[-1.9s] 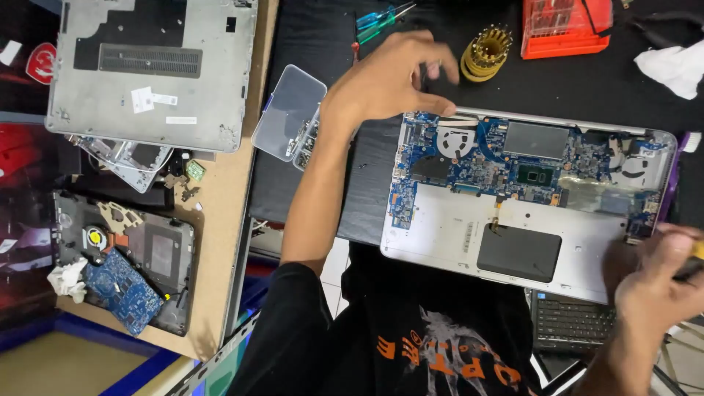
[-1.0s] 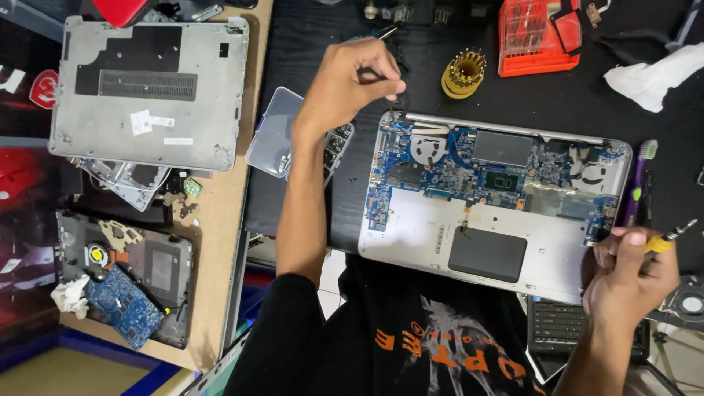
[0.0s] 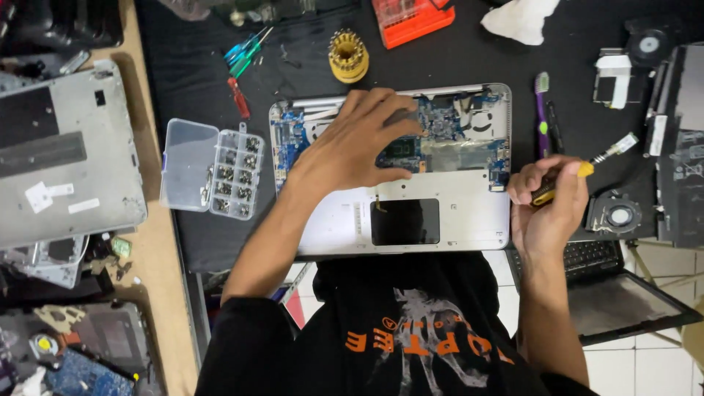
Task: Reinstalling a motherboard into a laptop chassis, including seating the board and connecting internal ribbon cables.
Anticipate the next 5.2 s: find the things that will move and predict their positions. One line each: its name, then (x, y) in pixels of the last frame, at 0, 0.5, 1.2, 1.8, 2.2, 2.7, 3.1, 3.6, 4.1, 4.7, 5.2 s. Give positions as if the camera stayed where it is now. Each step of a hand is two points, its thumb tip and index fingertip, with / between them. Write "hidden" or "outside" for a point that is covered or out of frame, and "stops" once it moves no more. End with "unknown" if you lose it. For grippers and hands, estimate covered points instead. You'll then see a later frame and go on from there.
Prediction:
yellow and black screwdriver: (576, 174) (552, 113) (495, 73) (559, 51) (499, 98) (504, 74) (510, 74) (517, 72) (496, 87) (499, 106) (456, 120)
left hand: (409, 175)/(417, 134) (405, 158)/(400, 125) (340, 102)/(352, 98) (351, 94)/(350, 100) (340, 94)/(342, 105) (336, 94)/(339, 91) (353, 99)/(348, 104) (346, 94)/(342, 100) (329, 84)/(327, 92) (361, 131)/(346, 106) (329, 96)/(326, 93)
right hand: (572, 164)/(543, 168) (524, 108)/(518, 123) (464, 89)/(479, 64) (530, 42)/(514, 47) (474, 108)/(465, 91) (491, 78)/(499, 83) (493, 72)/(504, 92) (496, 65)/(500, 67) (477, 82)/(476, 78) (470, 89)/(465, 103) (436, 117)/(440, 116)

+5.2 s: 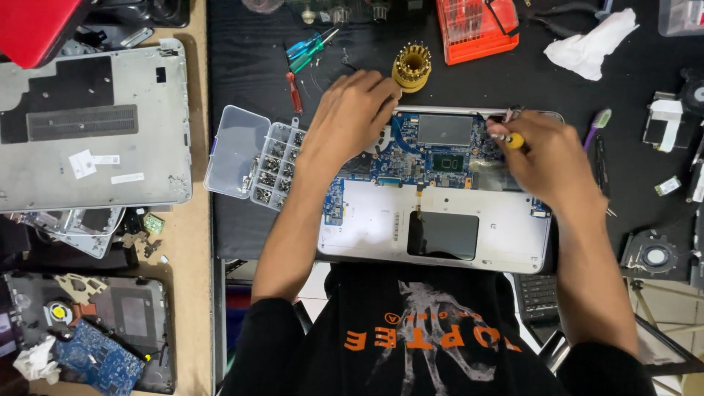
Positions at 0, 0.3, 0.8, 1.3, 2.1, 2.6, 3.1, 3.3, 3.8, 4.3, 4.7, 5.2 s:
yellow and black screwdriver: (514, 141) (501, 133) (480, 146) (448, 199) (435, 223) (447, 223) (505, 230) (591, 208) (564, 190) (564, 178) (580, 182) (593, 176)
white ribbon cable: hidden hidden (412, 112) (412, 113) (391, 117) stops
left hand: (393, 100)/(391, 98) (380, 101)/(391, 90) (403, 119)/(399, 119) (400, 128)/(399, 125) (383, 197)/(385, 195) (369, 183)/(366, 158) (360, 177)/(361, 150) (359, 178)/(366, 148) (364, 176)/(365, 147) (369, 182)/(370, 152) (373, 186)/(375, 151) (368, 185)/(367, 159)
right hand: (494, 135)/(497, 134) (505, 136)/(502, 127) (471, 135)/(471, 125) (432, 200)/(429, 181) (430, 220)/(425, 209) (431, 221)/(429, 212) (479, 222)/(484, 219) (568, 190)/(558, 187) (518, 209)/(557, 165) (520, 203)/(558, 170) (546, 197)/(568, 183) (573, 181)/(563, 180)

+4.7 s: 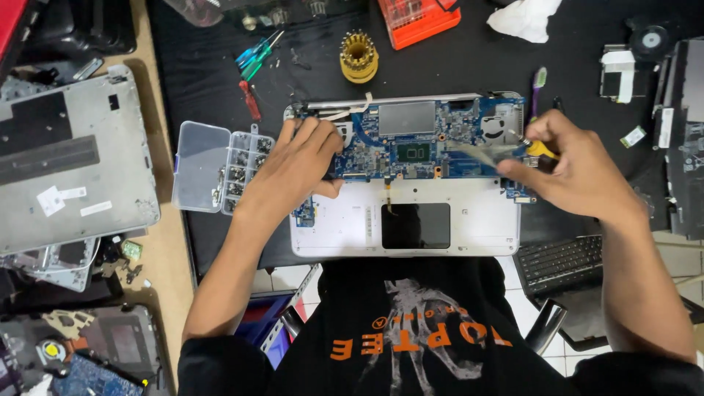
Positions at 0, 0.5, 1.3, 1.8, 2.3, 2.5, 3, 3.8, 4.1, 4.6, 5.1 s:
yellow and black screwdriver: (537, 148) (551, 140) (569, 145) (572, 96) (448, 60) (451, 72) stops
blue laptop motherboard: (411, 148) (415, 149) (425, 155) (407, 154) (407, 153) (408, 154) (406, 151) (403, 150) (402, 150) (416, 150) (416, 150)
purple and green toothbrush: (535, 103) (535, 103) (535, 103) (535, 103) (535, 103) (535, 103) (535, 103) (535, 103) (549, 107) (554, 104) (538, 104)
left hand: (339, 183)/(333, 148) (333, 183)/(324, 157) (338, 188)/(329, 167) (340, 189)/(327, 164) (338, 193)/(333, 160) (340, 194)/(335, 163) (341, 188)/(338, 156) (342, 192)/(342, 154) (340, 186)/(344, 158) (420, 185)/(424, 128) (429, 182)/(437, 120)
right hand: (506, 168)/(526, 151) (529, 149)/(522, 149) (559, 134)/(539, 147) (557, 94)/(561, 86) (450, 67)/(449, 40) (526, 67)/(543, 71) (559, 125)/(575, 127) (528, 121)/(544, 127) (526, 118)/(547, 110) (528, 107)/(529, 95) (530, 114)/(495, 99)

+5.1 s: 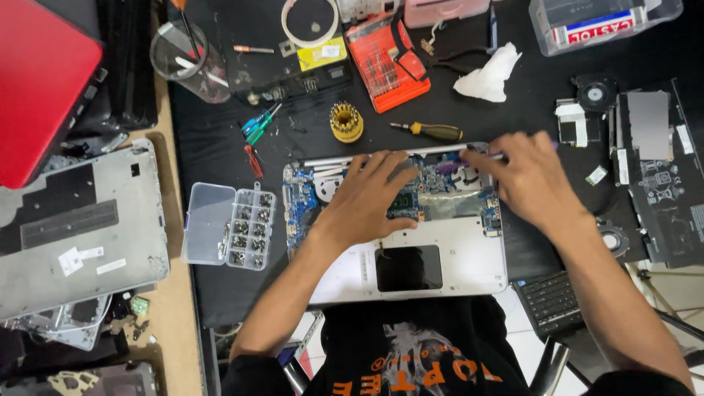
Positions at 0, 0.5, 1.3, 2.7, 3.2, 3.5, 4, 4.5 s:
purple and green toothbrush: (492, 156) (500, 148) (476, 155) (431, 136) (428, 133) (435, 141) (435, 142) (446, 143)
right hand: (499, 160)/(466, 149) (532, 169)/(502, 166) (475, 171)/(474, 168) (436, 134)/(451, 132) (442, 133)/(447, 132) (439, 144)/(450, 146) (439, 150)/(453, 147) (451, 152)/(460, 152)

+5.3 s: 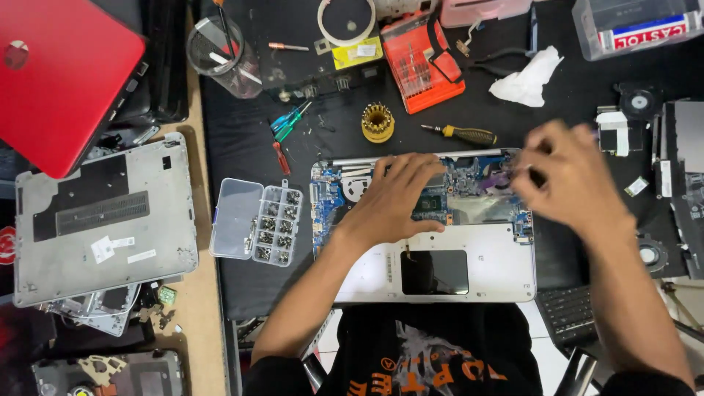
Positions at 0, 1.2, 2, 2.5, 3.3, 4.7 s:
purple and green toothbrush: (523, 168) (503, 182) (476, 174) (476, 165) (490, 207) (440, 185)
left hand: (447, 230)/(444, 169) (412, 214)/(489, 219) (431, 227)/(434, 172) (418, 227)/(433, 169) (407, 228)/(424, 164) (407, 228)/(423, 165)
right hand: (519, 171)/(520, 166) (502, 187)/(505, 192) (469, 184)/(481, 185) (472, 172)/(478, 170) (463, 211)/(473, 213) (432, 188)/(440, 193)

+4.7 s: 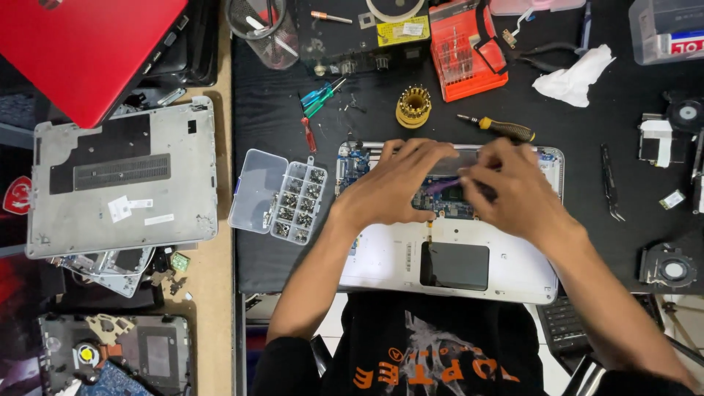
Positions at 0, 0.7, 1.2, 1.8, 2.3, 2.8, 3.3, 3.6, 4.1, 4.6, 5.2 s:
purple and green toothbrush: (471, 178) (497, 185) (529, 149) (557, 148) (577, 155) (602, 158) (592, 163) (606, 160) (569, 165) (571, 175) (619, 189)
right hand: (462, 180)/(470, 186) (481, 192)/(483, 187) (511, 159)/(514, 152) (538, 162)/(539, 148) (562, 161)/(561, 153) (586, 158)/(584, 152) (580, 162)/(578, 156) (597, 137)/(609, 151) (535, 154)/(561, 157) (540, 169)/(566, 174) (602, 171)/(631, 188)

